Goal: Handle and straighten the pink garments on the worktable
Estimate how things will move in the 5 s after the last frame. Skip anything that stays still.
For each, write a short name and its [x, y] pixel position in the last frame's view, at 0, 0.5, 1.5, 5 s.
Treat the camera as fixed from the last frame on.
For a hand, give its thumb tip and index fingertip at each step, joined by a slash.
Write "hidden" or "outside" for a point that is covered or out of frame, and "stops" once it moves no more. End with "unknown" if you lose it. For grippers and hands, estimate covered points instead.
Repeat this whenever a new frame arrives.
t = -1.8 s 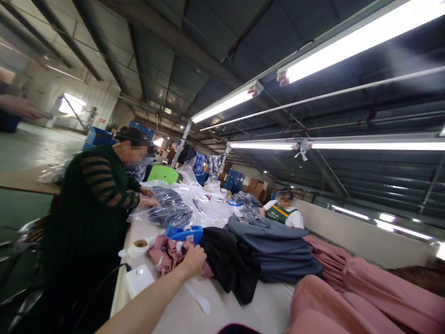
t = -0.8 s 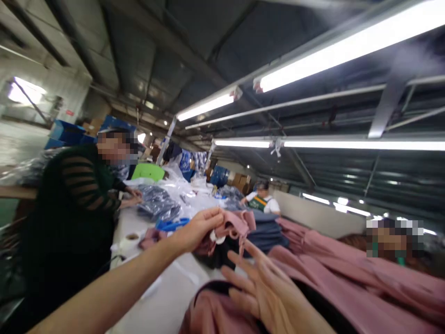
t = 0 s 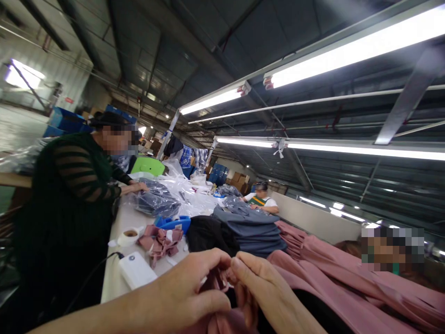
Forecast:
pink fabric belt: [219, 281] [219, 282] [219, 280] [227, 306]
pink coat with black lining: [309, 295] [309, 295] [309, 295] [300, 311]
left hand: [222, 309]/[235, 283] [225, 305]/[236, 290] [228, 292]/[230, 280] [224, 307]/[227, 307]
right hand: [229, 259]/[231, 287] [230, 258]/[237, 285] [229, 270]/[234, 280] [228, 298]/[232, 296]

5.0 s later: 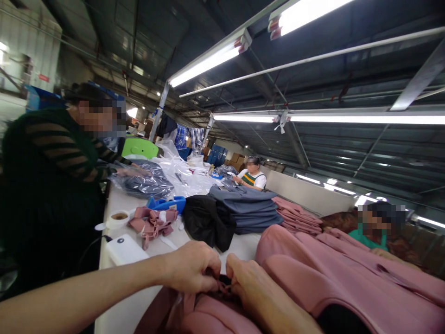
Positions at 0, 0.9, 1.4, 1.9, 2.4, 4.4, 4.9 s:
pink fabric belt: [217, 288] [180, 278] outside outside outside hidden hidden
pink coat with black lining: [296, 288] [300, 322] outside outside outside outside outside
left hand: [212, 291]/[215, 290] [171, 277]/[171, 281] outside unknown
right hand: [218, 279]/[223, 276] outside/[272, 316] unknown

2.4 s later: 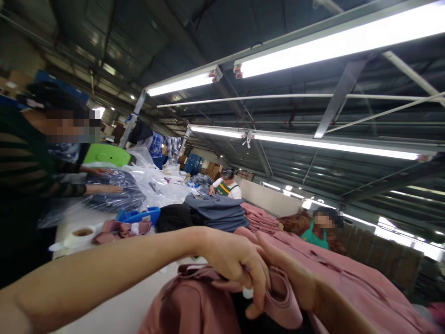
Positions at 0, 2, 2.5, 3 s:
pink coat with black lining: [306, 283] [273, 279] [273, 284] [273, 288]
left hand: [251, 285]/[251, 313] [213, 250]/[191, 260] unknown

